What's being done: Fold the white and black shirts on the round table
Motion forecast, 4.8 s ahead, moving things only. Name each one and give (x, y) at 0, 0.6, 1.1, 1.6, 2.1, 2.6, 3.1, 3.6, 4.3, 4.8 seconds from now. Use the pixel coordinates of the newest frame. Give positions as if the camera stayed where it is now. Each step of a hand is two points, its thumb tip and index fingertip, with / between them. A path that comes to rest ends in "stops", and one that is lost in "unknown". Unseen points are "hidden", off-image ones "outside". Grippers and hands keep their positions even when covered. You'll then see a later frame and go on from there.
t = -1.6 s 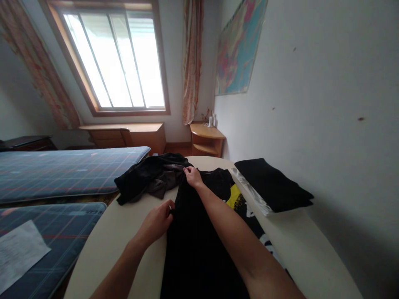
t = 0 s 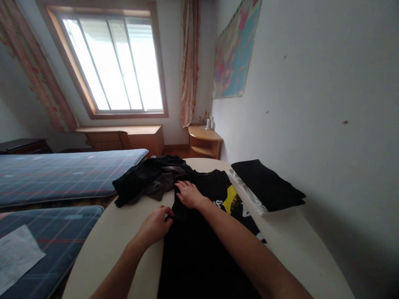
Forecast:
black T-shirt with yellow and white print: (204, 233) (205, 231) (205, 230) (214, 229) (227, 229) (227, 227) (224, 225) (216, 215) (218, 224) (217, 226)
left hand: (167, 219)/(172, 217) (171, 214)/(168, 213) (182, 216)/(181, 216) (193, 217)/(190, 220) (213, 218)/(215, 220) (220, 223)/(226, 217) (222, 224)/(215, 206) (214, 209)/(210, 194) (204, 260)/(200, 253) outside/(196, 288)
right hand: (177, 195)/(174, 185) (186, 183)/(183, 182) (177, 194)/(180, 182) (188, 181)/(189, 174) (206, 179)/(201, 166) (206, 180)/(203, 173) (206, 184)/(208, 177) (205, 175)/(207, 170) (212, 196)/(214, 195) (209, 188)/(211, 188)

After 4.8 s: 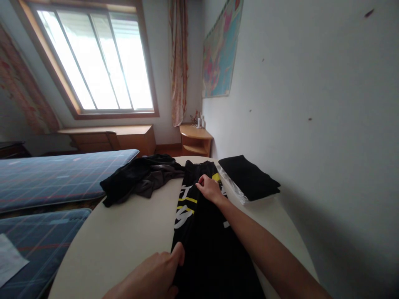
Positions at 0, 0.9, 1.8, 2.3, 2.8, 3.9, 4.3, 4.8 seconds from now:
black T-shirt with yellow and white print: (203, 216) (206, 219) (206, 221) (208, 228) (203, 219) (202, 211) stops
left hand: (164, 293)/(181, 269) (202, 298)/(220, 295) outside/(237, 290) (208, 253)/(215, 227) (205, 257)/(216, 225) (208, 254)/(215, 227) (207, 258)/(214, 225) (199, 239)/(207, 217)
right hand: (197, 183)/(199, 182) (205, 192)/(197, 190) (203, 194)/(200, 193) (201, 183)/(203, 185) (196, 170)/(198, 169) (185, 166)/(184, 164) (183, 182)/(185, 177) (187, 172)/(191, 168)

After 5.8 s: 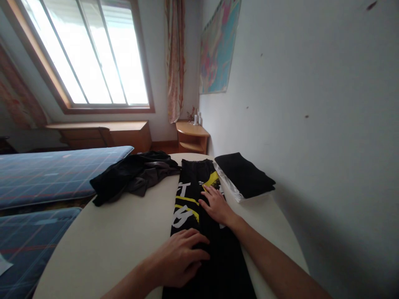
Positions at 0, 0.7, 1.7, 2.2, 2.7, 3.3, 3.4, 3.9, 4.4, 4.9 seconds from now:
black T-shirt with yellow and white print: (201, 216) (201, 216) (201, 216) (202, 217) (202, 217) (201, 216) (201, 216) (201, 217) (200, 217) (201, 225)
left hand: (198, 265)/(210, 262) outside/(224, 287) (227, 288)/(226, 286) (228, 296)/(224, 296) outside outside outside outside outside outside
right hand: (200, 200)/(200, 194) (205, 194)/(202, 193) (204, 197)/(201, 194) (205, 195)/(201, 194) (210, 188)/(202, 183) (206, 181)/(203, 181) (204, 183)/(202, 182) (205, 184)/(201, 183) (203, 193)/(202, 182) (210, 257)/(205, 230)

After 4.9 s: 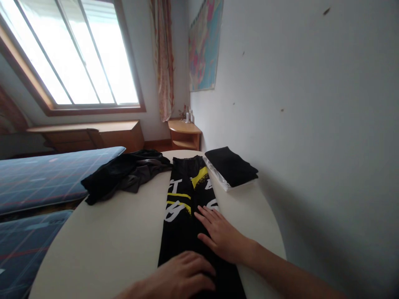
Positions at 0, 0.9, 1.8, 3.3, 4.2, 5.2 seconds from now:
black T-shirt with yellow and white print: (190, 212) (193, 232) (193, 220) (193, 218) (193, 220) (194, 226)
left hand: (205, 297)/(216, 288) outside/(198, 298) (194, 200)/(197, 192) (186, 186)/(186, 180) (179, 157)/(177, 156) (170, 187)/(165, 183)
right hand: (199, 238)/(194, 216) outside (198, 164)/(195, 164) (196, 162)/(195, 160) (203, 158)/(198, 158) (217, 178)/(208, 172)

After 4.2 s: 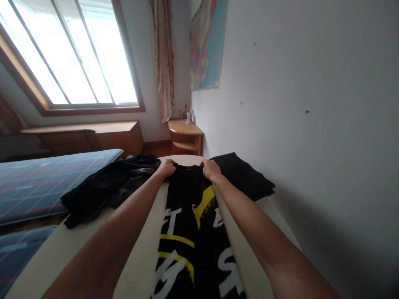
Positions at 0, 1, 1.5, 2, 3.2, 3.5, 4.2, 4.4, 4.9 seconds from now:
black T-shirt with yellow and white print: (195, 245) outside outside (195, 290) (195, 217) (195, 217) (194, 218) (194, 223) (194, 223)
left hand: (179, 166)/(176, 164) (162, 232)/(156, 220) unknown
right hand: (206, 167)/(201, 166) (230, 213)/(218, 204) outside outside (224, 228)/(214, 222) (225, 227)/(211, 214) (216, 225)/(210, 224) (220, 237)/(212, 235) (224, 268)/(217, 259)

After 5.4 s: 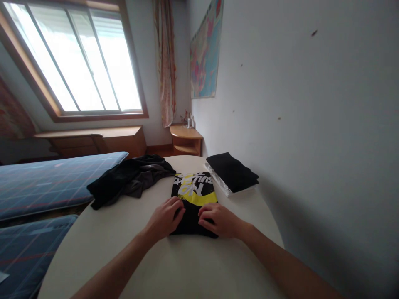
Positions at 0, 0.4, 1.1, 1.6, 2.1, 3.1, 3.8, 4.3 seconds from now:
black T-shirt with yellow and white print: (194, 203) (195, 217) (199, 242) (198, 243) (197, 241) (195, 235) (195, 231) (195, 236)
left hand: (184, 210)/(184, 210) (193, 243)/(195, 216) (189, 210)/(188, 197) (190, 211)/(189, 198) (177, 200)/(177, 198) (169, 281)/(182, 259) (168, 270)/(177, 267) (161, 269)/(181, 255)
right hand: (200, 224)/(196, 221) (199, 248)/(192, 222) (195, 212)/(195, 197) (196, 211)/(197, 197) (207, 198)/(209, 195) (211, 276)/(200, 248) (205, 278)/(196, 261) (233, 283)/(206, 257)

